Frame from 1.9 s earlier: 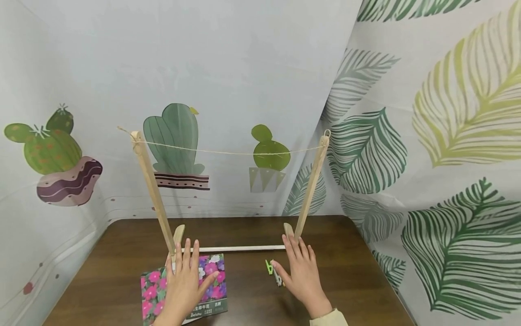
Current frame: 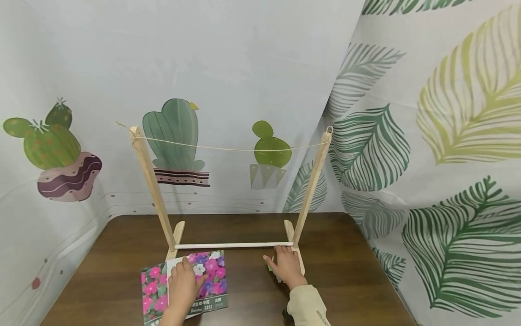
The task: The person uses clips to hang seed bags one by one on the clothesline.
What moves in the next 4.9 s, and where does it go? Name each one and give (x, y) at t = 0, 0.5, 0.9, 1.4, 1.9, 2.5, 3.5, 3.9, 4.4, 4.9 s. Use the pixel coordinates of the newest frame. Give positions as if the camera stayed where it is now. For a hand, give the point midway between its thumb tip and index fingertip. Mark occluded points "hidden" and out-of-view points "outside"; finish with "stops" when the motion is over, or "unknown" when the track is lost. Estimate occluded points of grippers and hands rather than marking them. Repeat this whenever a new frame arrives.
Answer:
pink and purple petunia seed bag: (208, 282) (208, 282) (208, 282) (208, 281) (208, 280) (209, 275) (205, 274) (203, 267) (198, 260) (192, 248)
green clip: hidden hidden hidden hidden hidden hidden hidden (258, 239) (254, 231) (248, 227)
left hand: (195, 267) (197, 281) (197, 284) (197, 284) (197, 283) (195, 277) (192, 272) (188, 266) (183, 257) (176, 245)
right hand: (271, 254) (271, 261) (270, 257) (271, 257) (271, 260) (270, 255) (264, 249) (258, 243) (253, 234) (248, 229)

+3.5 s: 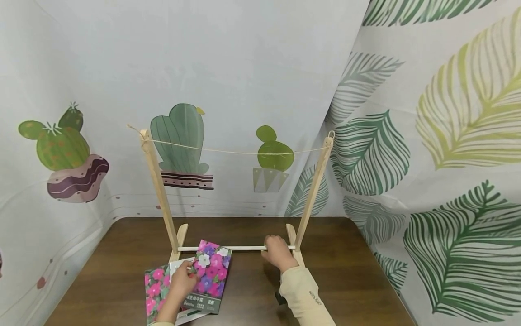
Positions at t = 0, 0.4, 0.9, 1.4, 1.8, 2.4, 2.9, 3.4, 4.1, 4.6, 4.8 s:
pink and purple petunia seed bag: (208, 275) (206, 268) (202, 261) (196, 249) (194, 241) (185, 223) (181, 210) (177, 200) (175, 188) (176, 183) (176, 181)
green clip: hidden (261, 241) (256, 233) (251, 228) (249, 223) (241, 213) (235, 205) (229, 196) (217, 172) (199, 144) (194, 137)
left hand: (195, 273) (191, 267) (187, 258) (180, 247) (175, 238) (166, 221) (161, 207) (156, 197) (155, 184) (155, 182) (155, 179)
right hand: (266, 251) (261, 245) (256, 237) (251, 231) (247, 226) (240, 216) (232, 206) (226, 198) (214, 173) (197, 147) (193, 139)

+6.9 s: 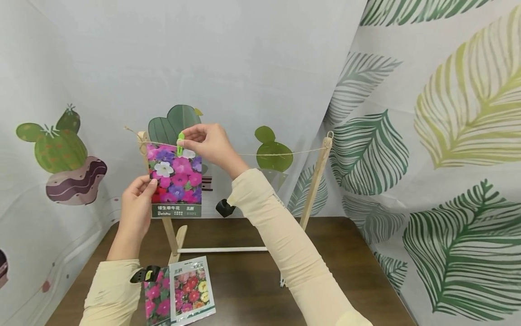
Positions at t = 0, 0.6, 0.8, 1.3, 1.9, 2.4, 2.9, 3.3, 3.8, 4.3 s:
left hand: (157, 178) (158, 179) (159, 179) (160, 180) (153, 176) (138, 177) (139, 185) (138, 202) (156, 221) (168, 242)
right hand: (180, 139) (182, 141) (180, 141) (182, 145) (190, 138) (207, 142) (244, 168) (275, 186) (296, 210) (303, 237)

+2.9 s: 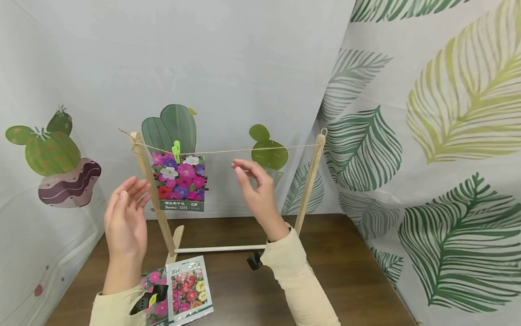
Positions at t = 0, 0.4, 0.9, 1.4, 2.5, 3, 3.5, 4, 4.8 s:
left hand: (131, 185) (131, 203) (150, 221) (164, 243) (176, 290) (175, 294) (175, 294) (171, 294) (174, 286)
right hand: (237, 167) (268, 184) (291, 208) (299, 234) (297, 275) (296, 278) (297, 278) (298, 277) (302, 274)

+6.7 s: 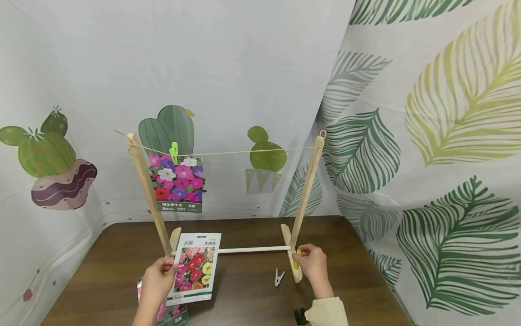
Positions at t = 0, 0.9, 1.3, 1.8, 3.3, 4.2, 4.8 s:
white seed bag with red and yellow flowers: (194, 267) (202, 243) (205, 233) (209, 221) (224, 200) (227, 194) (228, 192)
yellow clip: (296, 261) (291, 230) (286, 219) (283, 206) (267, 164) (248, 149) (240, 142)
left hand: (175, 268) (181, 243) (184, 231) (188, 218) (204, 198) (207, 191) (208, 190)
right hand: (298, 253) (290, 229) (285, 218) (281, 205) (268, 165) (249, 147) (243, 138)

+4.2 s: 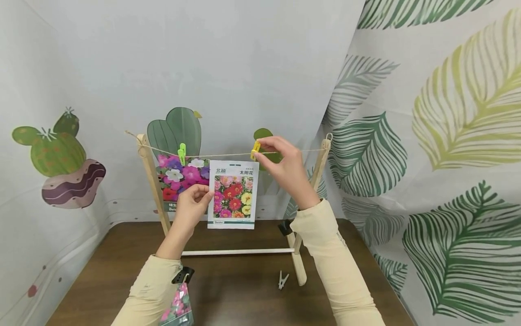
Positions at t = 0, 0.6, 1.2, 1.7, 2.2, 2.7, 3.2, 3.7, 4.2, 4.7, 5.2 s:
yellow clip: (255, 150) (248, 144) (240, 147) (239, 151) (240, 153) stops
left hand: (213, 192) (214, 191) (214, 190) (214, 189) (215, 187) (215, 186) (214, 185) (212, 189) (208, 190) (199, 196) (190, 206)
right hand: (256, 149) (250, 140) (243, 142) (241, 145) (242, 148) (242, 149) (242, 149) (241, 150) (249, 150) (267, 165) (283, 188)

